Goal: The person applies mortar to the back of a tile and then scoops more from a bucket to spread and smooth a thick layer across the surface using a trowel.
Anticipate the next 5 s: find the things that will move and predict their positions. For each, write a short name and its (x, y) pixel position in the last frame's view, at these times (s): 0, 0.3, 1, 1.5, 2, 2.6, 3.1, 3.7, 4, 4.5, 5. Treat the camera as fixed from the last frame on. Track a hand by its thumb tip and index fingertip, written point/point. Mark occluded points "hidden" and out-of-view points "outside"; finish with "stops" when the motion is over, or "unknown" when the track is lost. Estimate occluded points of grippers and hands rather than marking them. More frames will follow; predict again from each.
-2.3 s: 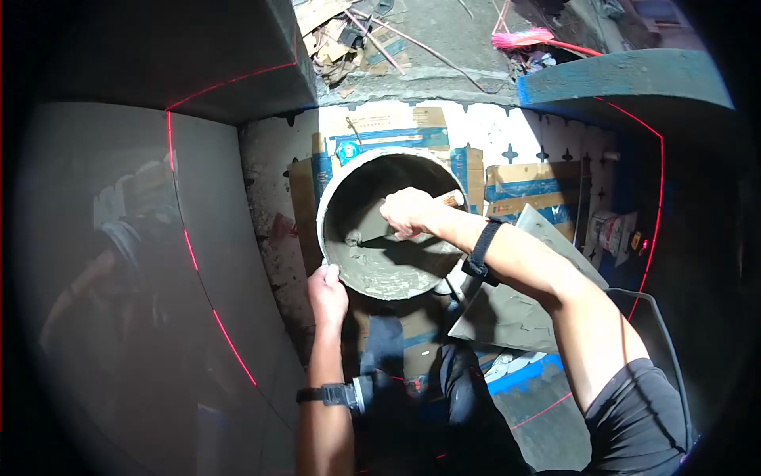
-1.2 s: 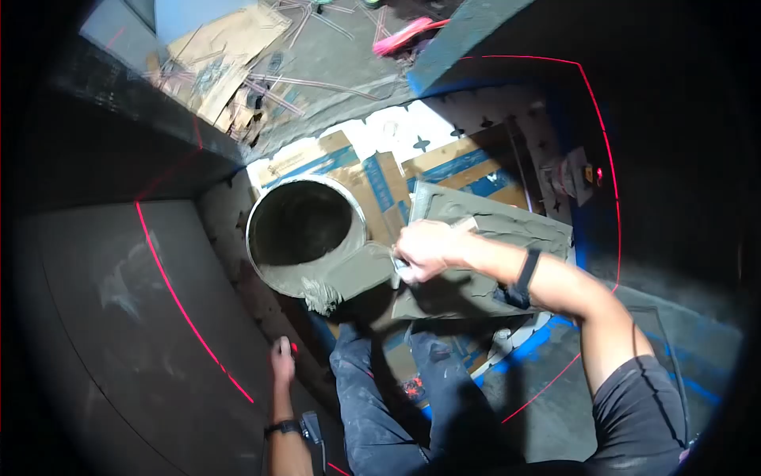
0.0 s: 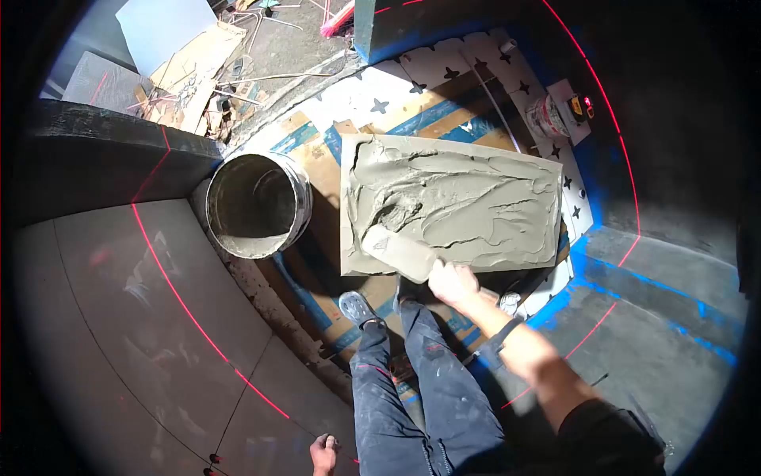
steel trowel with wooden handle: (409, 258) (431, 186) (419, 261) (421, 253) (436, 263) (417, 266) (408, 269) (439, 238) (484, 264) (487, 260) (517, 249)
left hand: (330, 436)/(331, 434) (324, 438)/(325, 438) (312, 432)/(315, 435) (302, 424)/(303, 423) (305, 420)/(305, 418) (306, 423)/(306, 419) (305, 421)/(304, 417) (302, 414)/(304, 417) (305, 408)/(307, 412) (314, 399)/(315, 407) (316, 387)/(315, 394)
right hand: (435, 271)/(442, 272) (451, 210)/(457, 211) (432, 290)/(435, 293) (428, 281)/(431, 285) (444, 295)/(446, 294) (436, 294)/(439, 296) (425, 297)/(429, 296) (450, 266)/(451, 269) (482, 284)/(484, 288) (480, 280)/(477, 286) (524, 274)/(523, 274)

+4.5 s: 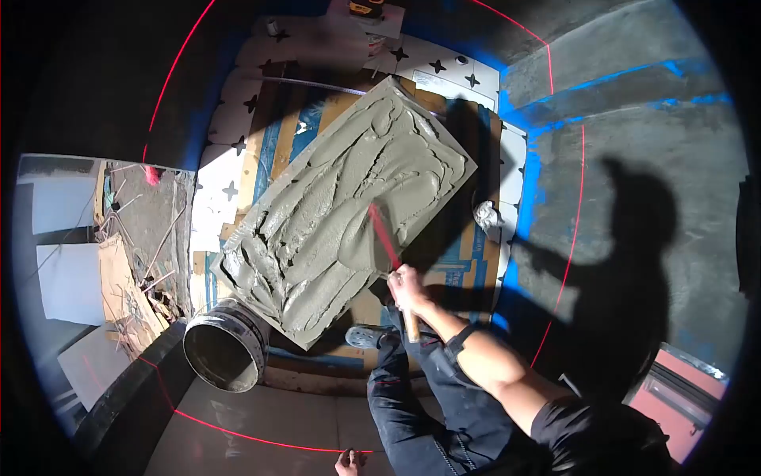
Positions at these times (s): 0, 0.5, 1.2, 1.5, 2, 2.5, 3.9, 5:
steel trowel with wooden handle: (385, 248) (406, 209) (473, 194) (398, 191) (401, 158) (384, 163) (455, 231) (504, 173)
left hand: (351, 451)/(358, 455) (342, 445)/(348, 447) (344, 446)/(348, 449) (346, 439)/(351, 442) (347, 435)/(354, 436) (348, 437)/(356, 442) (330, 417)/(331, 417) (342, 426)/(339, 422)
right hand: (393, 272)/(398, 277) (433, 224)/(435, 223) (479, 211)/(482, 216) (412, 214)/(415, 217) (407, 184)/(411, 190) (403, 181)/(407, 181) (459, 252)/(461, 255) (507, 193)/(510, 194)

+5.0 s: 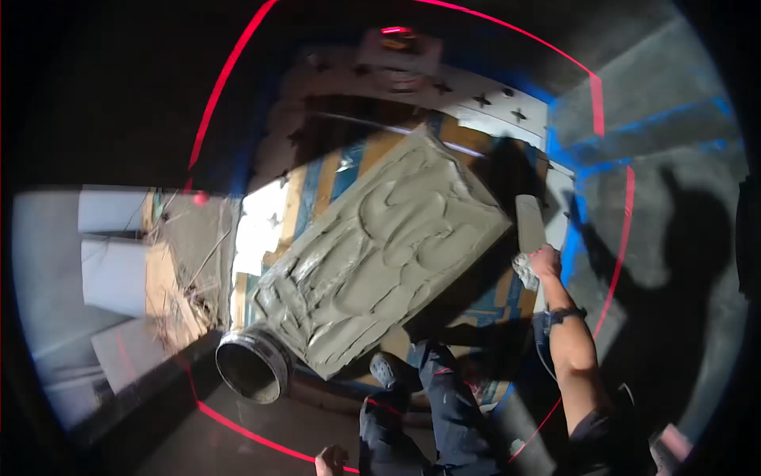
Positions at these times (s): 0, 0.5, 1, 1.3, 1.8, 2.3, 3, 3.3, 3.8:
steel trowel with wooden handle: (530, 230) (281, 365) (227, 388) (235, 350) (283, 381) (226, 344) (285, 373) (252, 386) (200, 341)
white mortar bucket: (253, 364) (253, 364) (253, 371) (257, 368) (250, 372) (201, 344) (197, 305) stops
left hand: (340, 449)/(339, 445) (316, 441)/(316, 437) (262, 409)/(264, 408) (266, 407)/(272, 403) (267, 405)/(267, 403) (220, 377)/(220, 373) (216, 335)/(224, 330) (242, 398)/(251, 406) (277, 405)/(286, 409)
right hand: (532, 252)/(535, 251) (306, 386)/(317, 388) (237, 402)/(245, 403) (243, 365)/(245, 359) (292, 388)/(294, 387) (242, 377)/(241, 372) (294, 379)/(299, 369) (258, 393)/(271, 385) (211, 363)/(213, 353)

